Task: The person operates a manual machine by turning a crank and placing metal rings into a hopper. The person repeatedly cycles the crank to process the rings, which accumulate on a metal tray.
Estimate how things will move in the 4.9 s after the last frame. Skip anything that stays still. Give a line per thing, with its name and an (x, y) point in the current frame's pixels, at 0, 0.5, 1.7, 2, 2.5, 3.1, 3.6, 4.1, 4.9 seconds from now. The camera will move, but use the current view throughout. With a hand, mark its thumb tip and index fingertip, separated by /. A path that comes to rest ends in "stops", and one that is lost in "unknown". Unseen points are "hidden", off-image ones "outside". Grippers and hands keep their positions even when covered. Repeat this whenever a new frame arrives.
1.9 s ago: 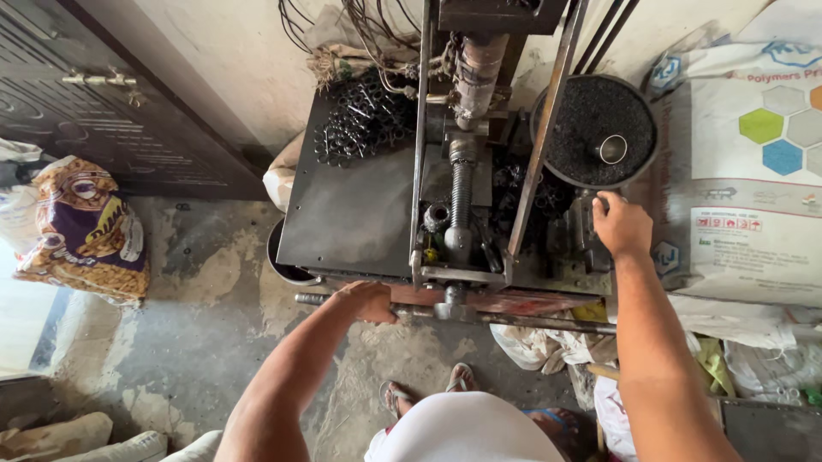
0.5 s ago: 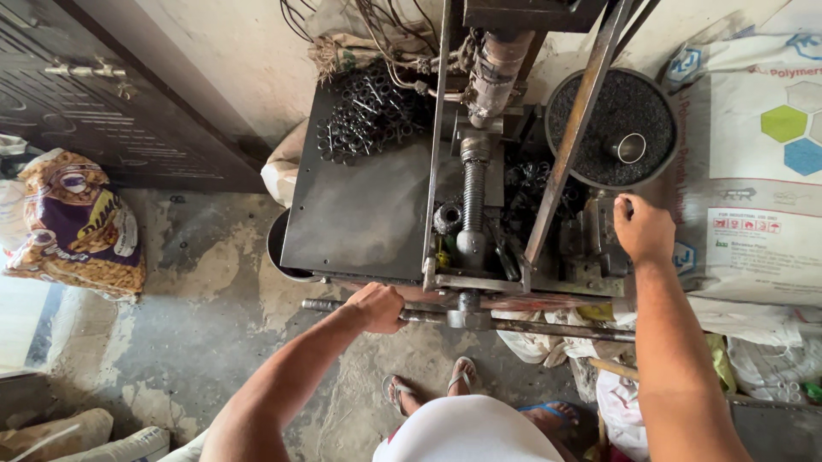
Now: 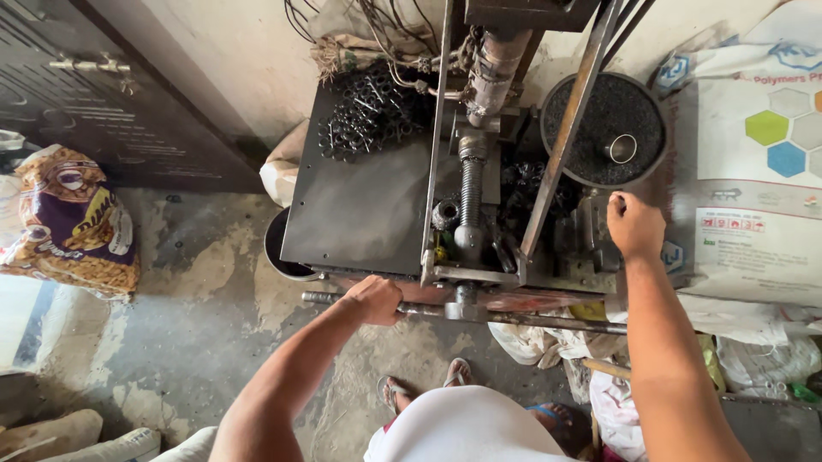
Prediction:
long steel crank handle: (465, 312) (467, 318) (479, 305) (478, 306) (489, 324) (461, 307) (494, 322) (490, 319) (477, 313)
black machine switch lever: (618, 205) (626, 205) (624, 279) (630, 278) (656, 263) (656, 263) (656, 263) (656, 263) hidden
left hand: (403, 314)/(389, 307) (398, 312)/(387, 306) (403, 315)/(398, 299) (358, 303)/(353, 292) (358, 305)/(350, 296) (369, 269)/(368, 260) (305, 245)/(306, 244) (369, 209)/(370, 206) (441, 123)/(430, 96)
right hand: (614, 197)/(616, 195) (626, 195)/(622, 191) (638, 263)/(628, 260) (644, 266)/(633, 263) (676, 315)/(660, 328) (496, 275)/(491, 266) (484, 293)/(482, 293) (652, 281)/(649, 285) (510, 126)/(503, 125)

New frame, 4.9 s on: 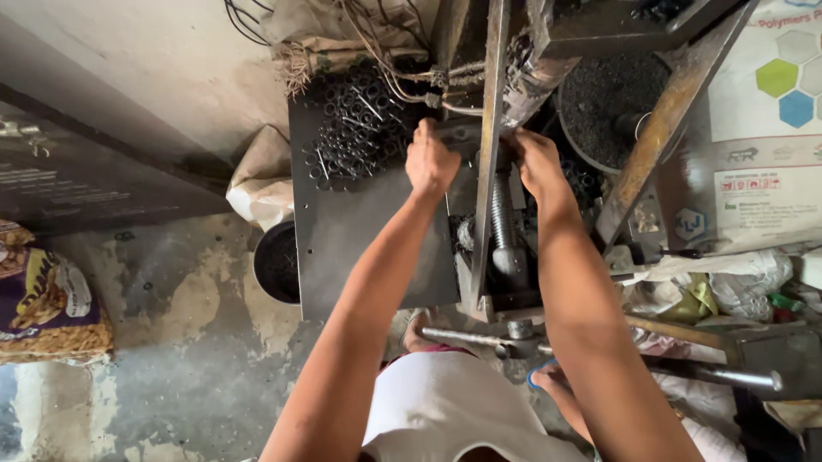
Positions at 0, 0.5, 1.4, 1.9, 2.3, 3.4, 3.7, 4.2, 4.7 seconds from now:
steel mold half with pins: (460, 132) (376, 206) (386, 222) (400, 215) (377, 250) (325, 265) (330, 263) (328, 265) (331, 259)
flat steel mold plate: (460, 140) (383, 215) (396, 218) (406, 197) (397, 207) (397, 207) (397, 207) (394, 209) (386, 239)
molded black ring cluster: hidden hidden hidden hidden hidden (350, 260) (381, 201) hidden hidden
left hand: (452, 149)/(432, 120) (373, 233)/(346, 202) (405, 244)/(399, 185) (401, 239)/(413, 185) (376, 274)/(386, 222) (339, 304)/(298, 240) (337, 310)/(294, 255) (346, 298)/(312, 243) (348, 290)/(316, 230)
right hand: (520, 132)/(510, 131) (606, 108)/(603, 102) (413, 196)/(415, 204) (454, 273)/(454, 256) (484, 260)/(487, 252) (356, 261)/(363, 254) (402, 205)/(403, 203) (408, 208)/(388, 177) (405, 254)/(374, 208)

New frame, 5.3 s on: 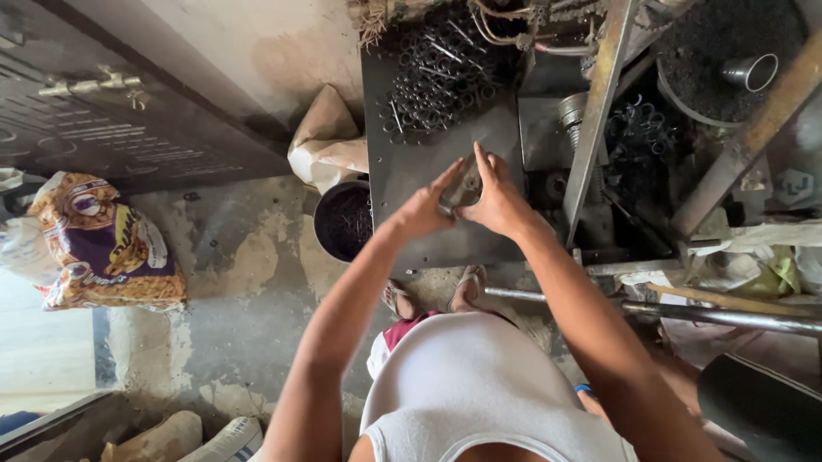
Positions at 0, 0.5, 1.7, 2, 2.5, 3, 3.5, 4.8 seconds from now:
long steel crank handle: (619, 305) (619, 305) (619, 305) (619, 305) (591, 304) (613, 296) (604, 305) (589, 290)
steel mold half with pins: (453, 187) (491, 155) (558, 82) (575, 75) hidden hidden hidden hidden
flat steel mold plate: (467, 187) (500, 159) (559, 90) (577, 83) hidden hidden hidden hidden
black machine switch lever: hidden hidden hidden hidden (803, 217) hidden hidden (788, 187)
left hand: (453, 223)/(456, 157) (500, 186)/(474, 157) (575, 92)/(558, 86) (538, 149)/(524, 129) (440, 222)/(435, 201) (490, 282)/(495, 265) (495, 321)/(473, 302) (516, 326)/(499, 309)
right hand: (455, 213)/(482, 141) (552, 199)/(561, 171) (629, 210)/(638, 209) (682, 214)/(684, 202) (700, 298)/(700, 286) (651, 323)/(639, 305) outside (787, 190)/(800, 173)

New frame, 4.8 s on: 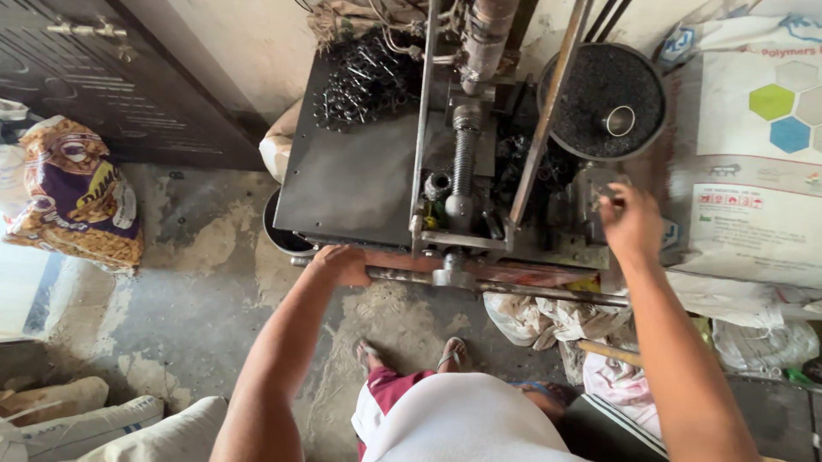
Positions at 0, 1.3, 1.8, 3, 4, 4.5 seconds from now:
long steel crank handle: (452, 278) (457, 290) (460, 293) (465, 290) (474, 283) (475, 283)
black machine switch lever: (605, 196) (611, 185) (617, 182) (619, 184) (627, 256) (623, 258)
left hand: (365, 284)/(360, 272) (374, 292)/(362, 289) (380, 289)/(366, 281) (376, 286)/(365, 280) (388, 283)/(373, 271) (354, 278)/(356, 264)
right hand: (607, 201)/(615, 187) (608, 177)/(610, 174) (612, 172)/(615, 175) (620, 173)/(617, 174) (623, 243)/(613, 242) (645, 239)/(631, 234)

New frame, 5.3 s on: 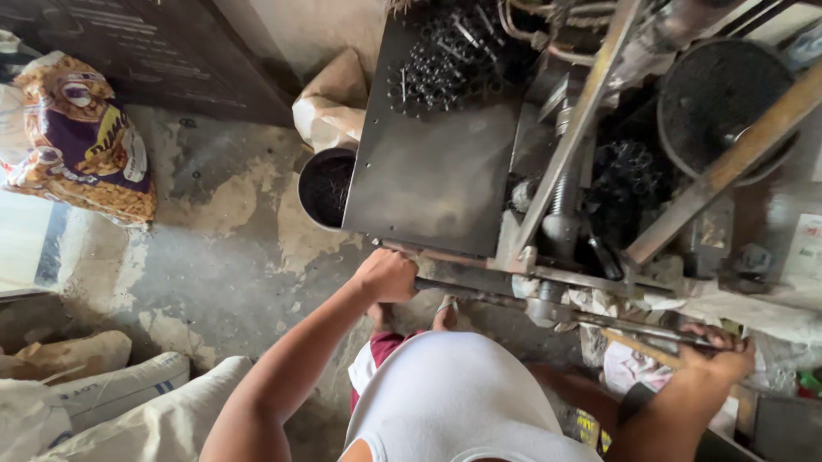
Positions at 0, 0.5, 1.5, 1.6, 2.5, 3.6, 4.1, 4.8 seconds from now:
steel mold half with pins: hidden hidden hidden hidden (522, 77) (447, 143) (462, 132) (428, 165)
flat steel mold plate: hidden hidden hidden hidden (522, 90) (456, 145) (479, 121) (464, 139)
left hand: (414, 286)/(405, 279) (433, 266)/(438, 252) (429, 205)/(432, 198) (449, 191)/(449, 182) (510, 93)/(496, 65) (444, 166)/(439, 90) (463, 161)/(490, 103) (424, 185)/(452, 147)

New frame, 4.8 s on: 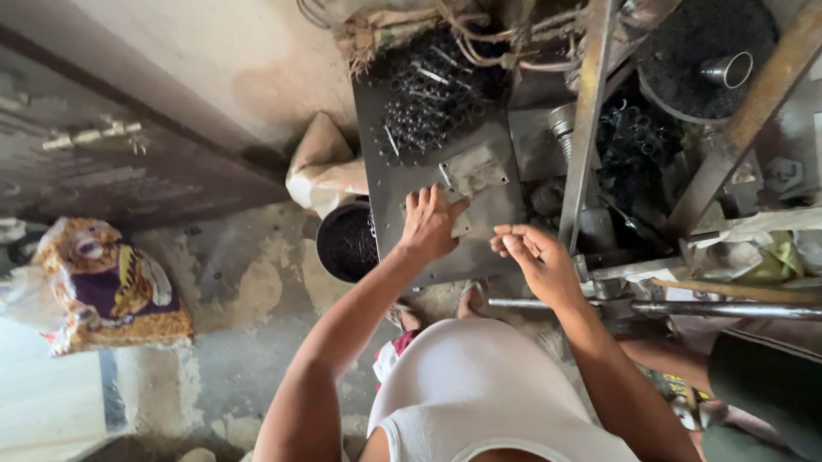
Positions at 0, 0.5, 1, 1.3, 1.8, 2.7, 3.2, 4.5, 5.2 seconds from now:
steel mold half with pins: (450, 218) (412, 224) (412, 226) (412, 226) (417, 226) (424, 198) (468, 210) (532, 106) hidden
flat steel mold plate: (473, 172) (473, 172) (473, 172) (473, 172) (473, 182) (440, 205) (479, 213) (537, 111) hidden
molded black ring cluster: hidden (423, 225) (451, 217) (452, 118) hidden hidden hidden hidden hidden
left hand: (455, 240)/(469, 197) (433, 258)/(401, 202) (421, 273)/(378, 229) (404, 271)/(366, 236) (437, 255)/(393, 207) (423, 234)/(418, 171) (475, 248)/(454, 206) (556, 115)/(540, 107) (433, 226)/(428, 214)
right hand: (507, 239)/(496, 232) (446, 230)/(445, 219) (476, 208)/(480, 204) (485, 127)/(485, 124) (503, 185)/(463, 156) (443, 234)/(442, 163) (466, 238)/(490, 177) (608, 224)/(616, 226) (785, 319)/(794, 301)

